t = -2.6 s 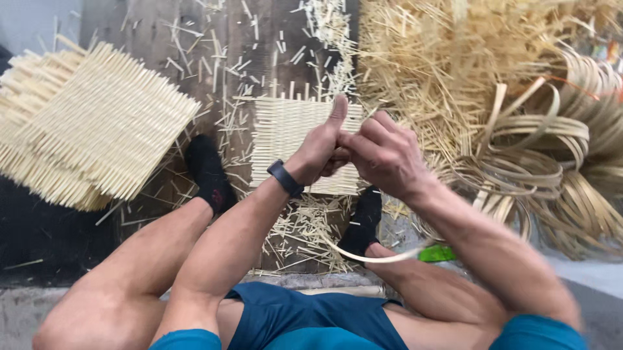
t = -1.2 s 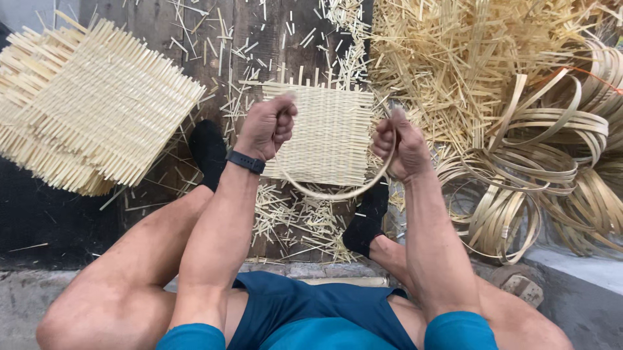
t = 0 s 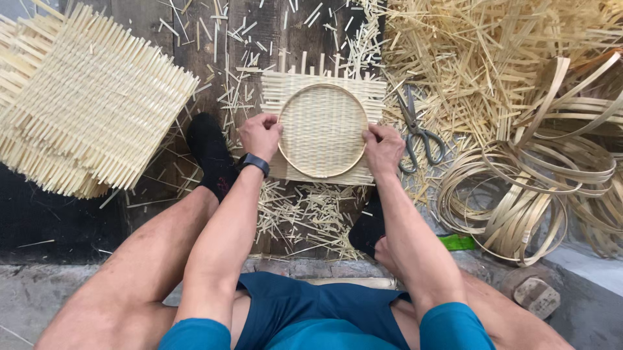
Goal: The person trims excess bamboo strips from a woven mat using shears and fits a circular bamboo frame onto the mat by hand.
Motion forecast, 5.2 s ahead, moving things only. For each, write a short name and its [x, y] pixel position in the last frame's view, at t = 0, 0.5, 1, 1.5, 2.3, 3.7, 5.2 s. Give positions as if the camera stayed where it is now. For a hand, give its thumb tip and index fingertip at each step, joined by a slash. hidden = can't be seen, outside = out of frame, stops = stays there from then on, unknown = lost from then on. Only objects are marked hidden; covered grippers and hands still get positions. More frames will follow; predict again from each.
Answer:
woven bamboo mat: [323, 128] [323, 128] [323, 128] [323, 128] [326, 129] [314, 129] [330, 141]
round wooden mold with handle: hidden hidden hidden hidden hidden [314, 129] [332, 139]
metal shears: [417, 134] [417, 134] [417, 134] [417, 134] [417, 134] [412, 133] [376, 129]
left hand: [279, 125]/[276, 118] [278, 126]/[272, 120] [282, 125]/[277, 121] [274, 126]/[270, 121] [318, 83]/[317, 81] [308, 179]/[309, 157] [341, 167]/[347, 118]
right hand: [366, 132]/[371, 125] [364, 128]/[369, 120] [363, 130]/[370, 124] [360, 129]/[367, 123] [297, 168]/[298, 130] [408, 161]/[427, 143] [393, 135]/[402, 130]

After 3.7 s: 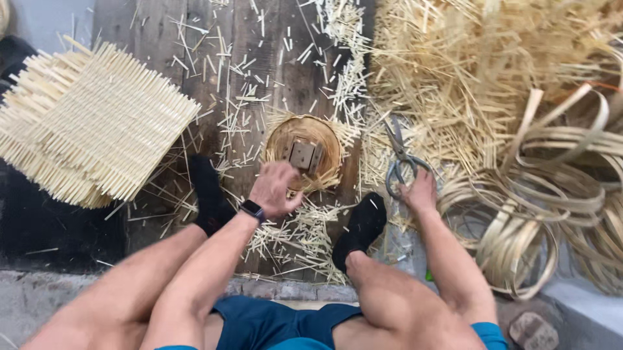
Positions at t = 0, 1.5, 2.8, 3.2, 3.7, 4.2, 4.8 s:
circular bamboo frame: [304, 154] [319, 163] [314, 161] stops
woven bamboo mat: [304, 154] [318, 165] [311, 162] stops
round wooden mold with handle: [304, 154] [320, 163] [314, 161] stops
metal shears: [403, 158] [366, 154] [373, 161] [372, 162] [361, 157] [364, 159] [360, 154]
left hand: [296, 201]/[298, 180] [328, 190]/[333, 144] [327, 183]/[331, 149] [324, 195]/[340, 160] [332, 177]/[320, 137] [320, 190]/[334, 152] [333, 172]/[313, 141]
right hand: [400, 185]/[419, 168] [382, 160]/[391, 156] [376, 161]/[389, 156] [382, 168]/[392, 171] [364, 162]/[381, 161] [376, 166]/[385, 160] [364, 164]/[381, 154]

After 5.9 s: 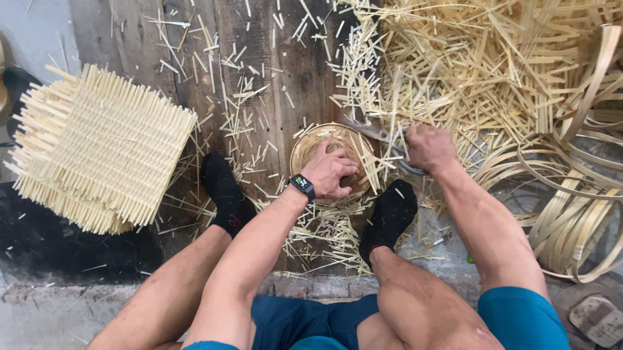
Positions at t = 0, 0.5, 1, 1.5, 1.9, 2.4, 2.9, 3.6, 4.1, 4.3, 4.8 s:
circular bamboo frame: [333, 164] [330, 168] [328, 151] [331, 154] [337, 160] [335, 159] [334, 163] [334, 153] [333, 152] [328, 151] [329, 147]
round wooden mold with handle: [333, 164] [330, 168] [328, 151] [330, 155] [336, 162] [335, 160] [334, 163] [334, 153] [332, 153] [328, 152] [328, 148]
metal shears: [391, 142] [388, 143] [432, 178] [432, 141] stops
bunch of curled bamboo strips: [589, 115] [589, 115] [589, 115] [589, 115] [589, 115] [589, 115] [589, 115] [589, 115] [589, 115] [589, 115] outside
left hand: [347, 192]/[354, 171] [340, 199]/[347, 189] [351, 154]/[337, 130] [332, 124]/[326, 118] [342, 121]/[336, 119] [311, 122]/[305, 126] [299, 153]/[294, 154] [307, 172]/[310, 168] [302, 174]/[304, 169] [299, 173]/[301, 168] [299, 169]/[301, 164]
right hand: [411, 145]/[420, 142] [406, 150]/[412, 146] [432, 188]/[440, 192] [428, 160]/[438, 162] [373, 154]/[376, 151] [374, 160]/[382, 165] [371, 163]/[378, 163] [422, 122]/[424, 122] [467, 83]/[483, 90] [492, 50]/[537, 6] outside

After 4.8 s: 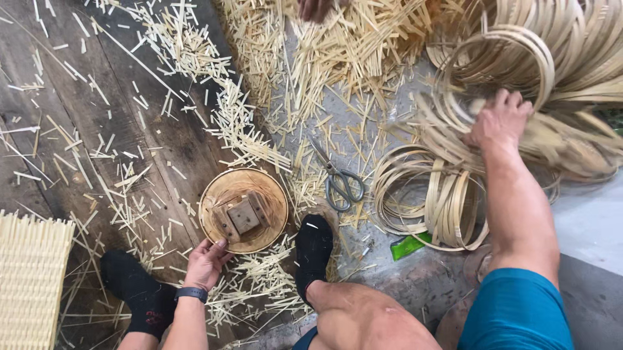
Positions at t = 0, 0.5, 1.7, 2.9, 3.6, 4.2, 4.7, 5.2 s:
circular bamboo frame: [243, 211] [244, 208] [247, 208] [240, 216] [220, 253] [227, 242] hidden hidden
round wooden mold with handle: [243, 212] [244, 209] [248, 206] [251, 206] [230, 249] [259, 217] [269, 212] [217, 205]
bunch of curled bamboo strips: [492, 102] [508, 134] [535, 140] outside stops
woven bamboo mat: [31, 284] [31, 284] [31, 284] [31, 284] [31, 284] [31, 284] [31, 284] outside
left hand: [220, 242]/[222, 235] [222, 239]/[224, 232] [226, 236]/[229, 231] [247, 239]/[251, 238] [186, 252]/[203, 237] [195, 244]/[196, 249] [246, 209]/[262, 217] [71, 268]/[16, 267]
right hand: [472, 141]/[494, 107] [500, 139]/[506, 133] [501, 161]/[504, 159] [283, 216]/[287, 219] [229, 279]/[217, 237] [261, 245]/[274, 190] [259, 232]/[261, 201] [270, 216]/[267, 216]

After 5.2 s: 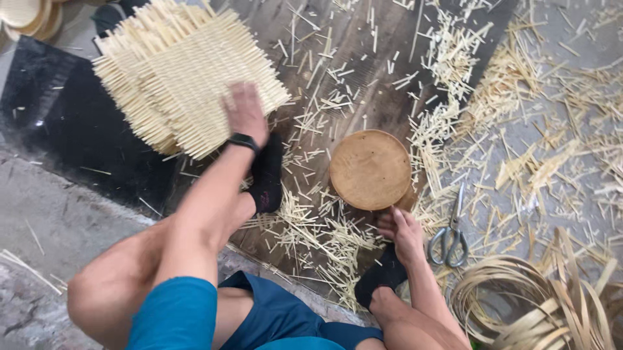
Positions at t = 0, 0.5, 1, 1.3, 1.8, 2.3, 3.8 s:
bunch of curled bamboo strips: [589, 301] [589, 301] [589, 301] [589, 301] [589, 301] [589, 301] outside
woven bamboo mat: [209, 83] [201, 42] [211, 72] [241, 82] [378, 170] [372, 170] [375, 162]
left hand: [260, 115]/[251, 83] [218, 57]/[220, 44] [232, 135]/[213, 96] [218, 102]/[222, 79] [335, 209]/[355, 210] [334, 165]/[331, 157] [361, 203]/[374, 169]
right hand: [398, 212]/[389, 209] [404, 217]/[396, 216] [405, 220]/[397, 220] [405, 219]/[398, 218] [449, 202]/[432, 198] [409, 195]/[411, 187] [600, 341]/[622, 347]

